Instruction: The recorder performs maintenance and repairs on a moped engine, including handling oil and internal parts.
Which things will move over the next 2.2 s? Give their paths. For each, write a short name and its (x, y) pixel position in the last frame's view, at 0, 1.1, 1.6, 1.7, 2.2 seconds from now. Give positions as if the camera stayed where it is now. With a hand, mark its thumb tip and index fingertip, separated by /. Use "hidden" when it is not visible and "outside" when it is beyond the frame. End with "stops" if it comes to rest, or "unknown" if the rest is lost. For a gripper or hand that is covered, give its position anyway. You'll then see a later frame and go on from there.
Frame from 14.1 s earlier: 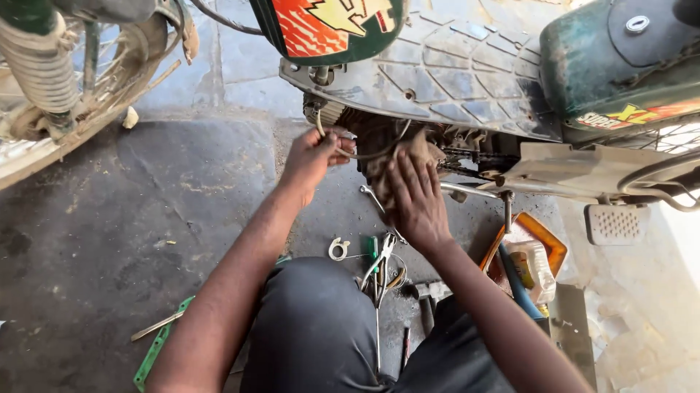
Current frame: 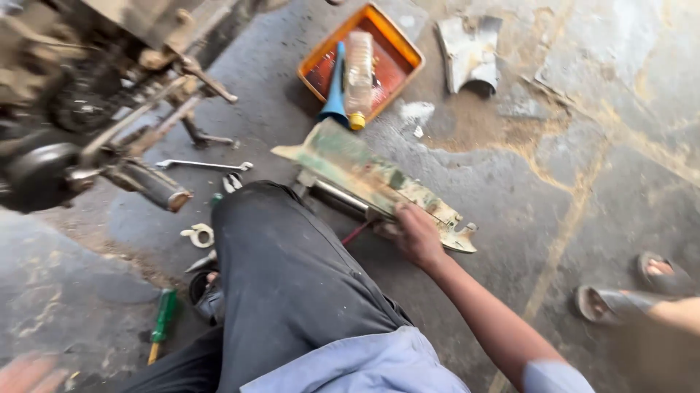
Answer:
brown cloth rag: (388, 229) (402, 212) (428, 222) (471, 232) (385, 207)
long green metal guard panel: (372, 183) (375, 172) (469, 212) (465, 191) (378, 172)
right hand: (388, 230)/(394, 217) (401, 220)/(402, 210) (448, 222)/(445, 219) (483, 227)/(481, 216) (399, 222)/(406, 185)

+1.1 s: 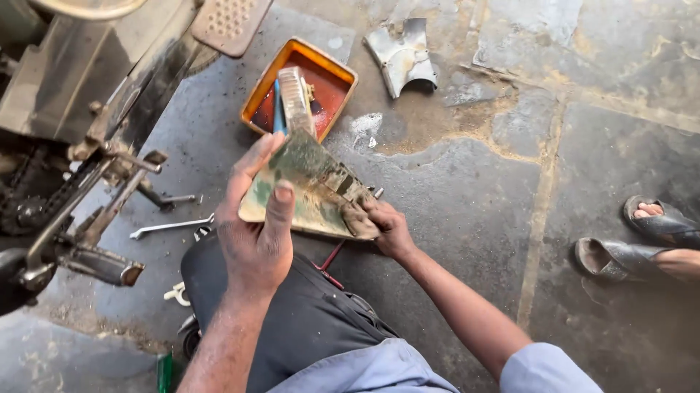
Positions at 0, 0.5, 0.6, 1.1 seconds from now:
brown cloth rag: (361, 218) (392, 222) (430, 223) (316, 225)
long green metal guard panel: (306, 191) (365, 219) (368, 197) (299, 193)
left hand: (290, 197)/(272, 146) (384, 247)/(338, 205) (380, 195)/(330, 190) (290, 170)/(289, 203)
right hand: (362, 227)/(360, 217) (411, 217)/(408, 214) (439, 216)/(436, 206) (333, 236)/(333, 198)

